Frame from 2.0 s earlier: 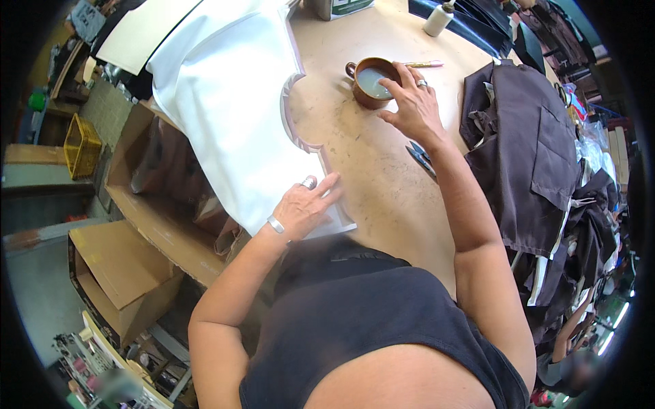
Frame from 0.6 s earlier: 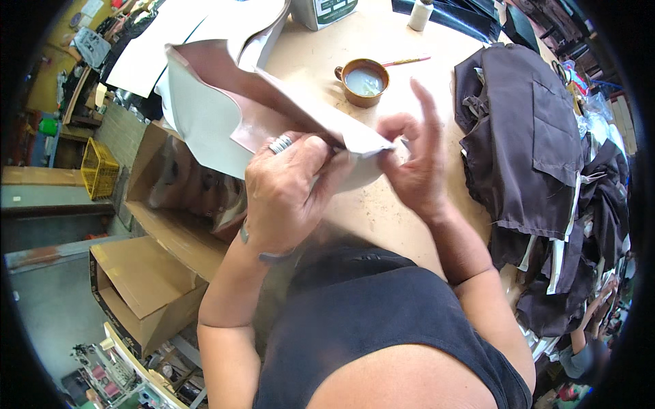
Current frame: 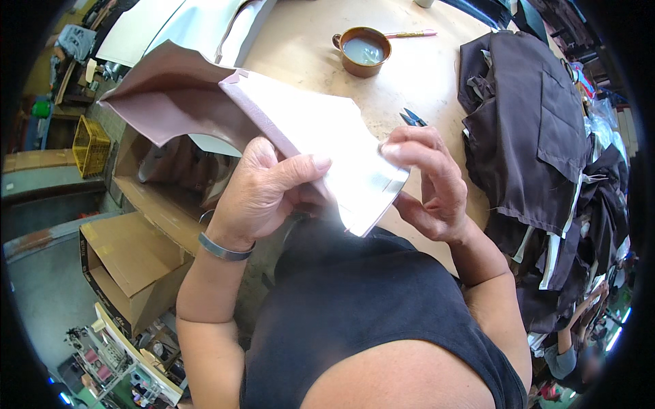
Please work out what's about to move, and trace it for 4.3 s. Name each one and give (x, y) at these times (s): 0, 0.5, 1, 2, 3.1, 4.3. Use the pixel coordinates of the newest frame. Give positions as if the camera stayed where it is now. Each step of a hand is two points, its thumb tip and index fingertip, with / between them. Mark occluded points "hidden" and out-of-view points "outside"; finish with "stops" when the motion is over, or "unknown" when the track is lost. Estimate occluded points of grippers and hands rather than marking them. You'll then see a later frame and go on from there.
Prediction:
white leather bag shell with pink trim: (271, 118) (276, 116) (283, 106) (281, 151) (284, 133) (240, 139)
left hand: (316, 156)/(333, 150) (324, 142)/(349, 143) (315, 131)/(338, 129) (334, 122)/(341, 107) (328, 88)/(358, 59) (118, 218)/(114, 225)
right hand: (390, 194)/(386, 154) (375, 226)/(359, 223) (388, 239)/(379, 235) (394, 69)/(379, 65) (359, 112)/(383, 41) (378, 30)/outside

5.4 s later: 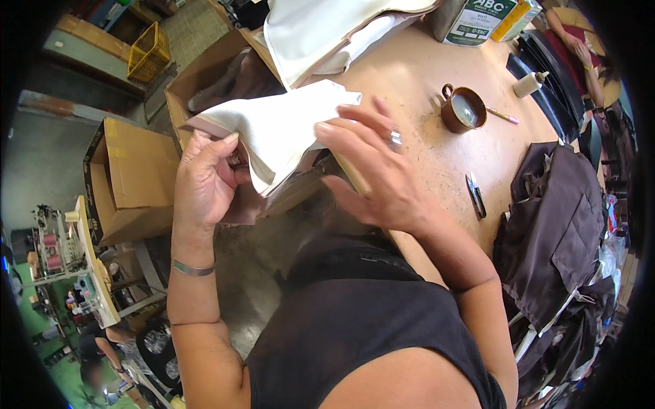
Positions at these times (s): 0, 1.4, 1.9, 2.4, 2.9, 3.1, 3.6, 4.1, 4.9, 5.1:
white leather bag shell with pink trim: (287, 128) (190, 115) (165, 108) (191, 104) (213, 108) (211, 108) (311, 86) (330, 82) (308, 102) (327, 83)
left hand: (227, 132)/(233, 110) (224, 121)/(245, 112) (217, 113)/(235, 106) (213, 112)/(223, 84) (220, 103)/(224, 66) (224, 109)/(231, 69) (225, 114)/(229, 76) (286, 87)/(305, 51) (296, 93)/(323, 50) (303, 89)/(327, 45)
right hand: (346, 173)/(323, 127) (296, 198)/(256, 191) (288, 186)/(258, 184) (262, 98)/(242, 37) (240, 103)/(216, 54) (240, 126)/(220, 66) (423, 116)/(436, 95) (448, 119)/(460, 106) (297, 132)/(307, 56) (319, 97)/(343, 34)

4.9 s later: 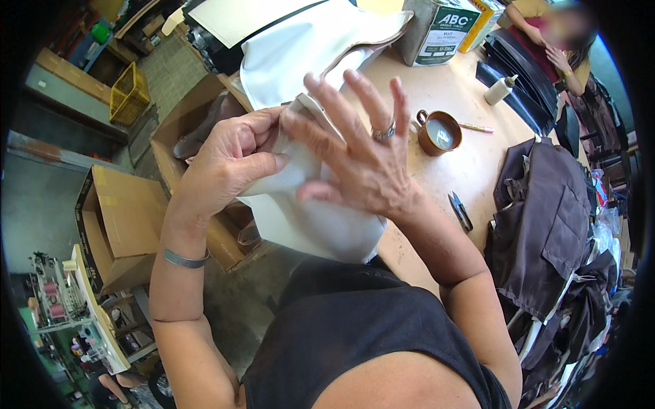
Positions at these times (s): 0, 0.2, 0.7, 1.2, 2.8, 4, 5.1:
white leather bag shell with pink trim: (307, 215) (315, 197) (304, 193) (204, 4) (306, 20) stops
white leather bag shell with pink trim: hidden hidden hidden hidden (468, 404) hidden (384, 223)
left hand: (285, 162)/(304, 111) (290, 158)/(306, 106) (245, 163)/(260, 112) unknown
right hand: (290, 198)/(289, 121) (306, 163)/(320, 93) (339, 157)/(336, 112) (422, 184)/(424, 170) (479, 407)/outside unknown

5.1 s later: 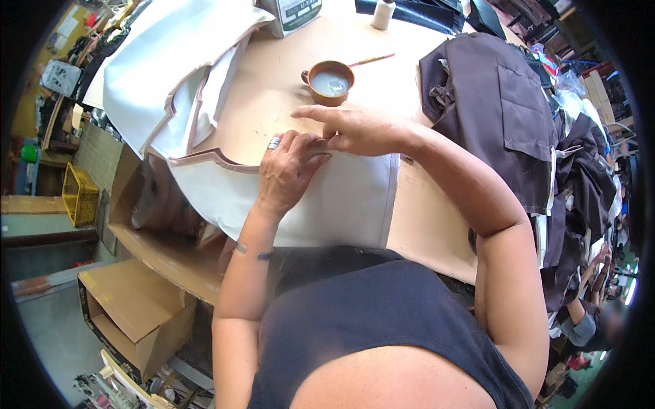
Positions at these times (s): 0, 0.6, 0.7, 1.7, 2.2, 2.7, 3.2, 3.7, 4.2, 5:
white leather bag shell with pink trim: (307, 199) (300, 206) (301, 205) (291, 207) (290, 209) (290, 210) (286, 210) (286, 209) (293, 211) (287, 214)
black thread snips: (390, 142) (390, 142) (390, 142) (412, 142) (419, 146) (411, 132) (399, 154) (399, 146) (396, 144) (416, 142)
left hand: (319, 159)/(316, 131) (343, 151)/(350, 136) (353, 151)/(359, 138) (390, 149)/(387, 148) (383, 138)/(386, 141) (389, 152)/(388, 150) (385, 136)/(382, 138) (368, 128)/(366, 128) (374, 133)/(371, 133) (179, 183)/(181, 185)
right hand: (327, 143)/(296, 112) (391, 152)/(385, 120) (393, 150)/(386, 122) (422, 155)/(417, 123) (414, 158)/(415, 122) (400, 140)/(400, 112) (392, 154)/(397, 128) (391, 148)/(398, 120) (392, 149)/(393, 110) (411, 144)/(409, 117)

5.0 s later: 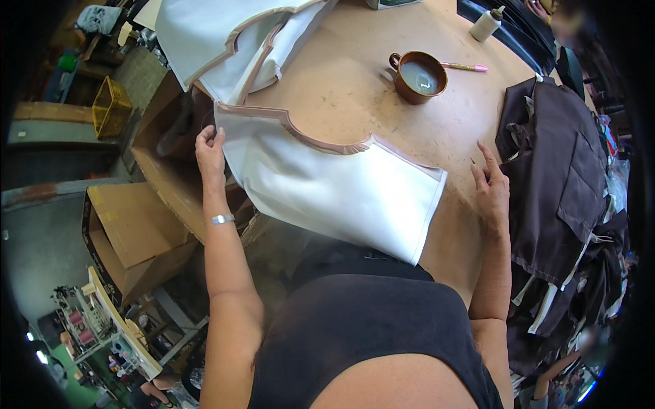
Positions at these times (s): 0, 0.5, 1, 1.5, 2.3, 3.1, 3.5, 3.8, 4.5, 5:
white leather bag shell with pink trim: (322, 189) (316, 184) (311, 185) (308, 194) (320, 178) (324, 185) (319, 176) (319, 178) (319, 179) (314, 171)
black thread snips: (479, 169) (378, 137) (281, 117) (238, 117) (339, 97) hidden hidden hidden (488, 159) (488, 159)
left hand: (219, 126)/(220, 128) (213, 131)/(214, 129) (220, 141)/(220, 132) (228, 135)/(223, 100) (225, 122)/(209, 90) (283, 269)/(286, 268) (407, 184)/(417, 169) (423, 175)/(429, 161) (419, 177)/(422, 170) (382, 212)/(391, 196)
right hand: (475, 169)/(482, 141) (364, 147)/(372, 102) (272, 131)/(272, 93) (246, 128)/(249, 88) (334, 104)/(338, 76) (443, 117)/(443, 87) (442, 102)/(433, 86) (472, 143)/(466, 120) (442, 189)/(479, 162) (414, 229)/(440, 182)

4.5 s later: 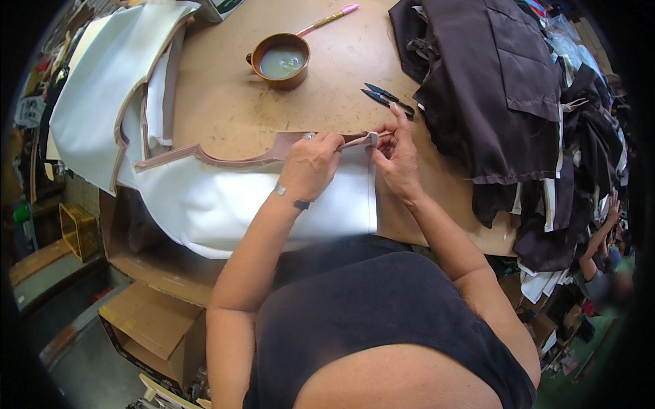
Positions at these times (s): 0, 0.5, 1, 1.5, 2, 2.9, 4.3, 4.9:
white leather bag shell with pink trim: (261, 202) (241, 206) (238, 205) (239, 204) (252, 207) (275, 207) stops
left hand: (338, 155)/(335, 147) (303, 220)/(302, 202) (289, 218)/(295, 186) (288, 216)/(302, 186) (288, 197)/(306, 182) (317, 159)/(328, 141) (290, 158)/(322, 128) (289, 157)/(319, 131)
right hand: (369, 153)/(392, 105) (334, 226)/(325, 171) (319, 221)/(288, 182) (323, 213)/(288, 195) (335, 184)/(324, 158) (360, 122)/(346, 103) (316, 194)/(312, 140) (320, 196)/(320, 139)

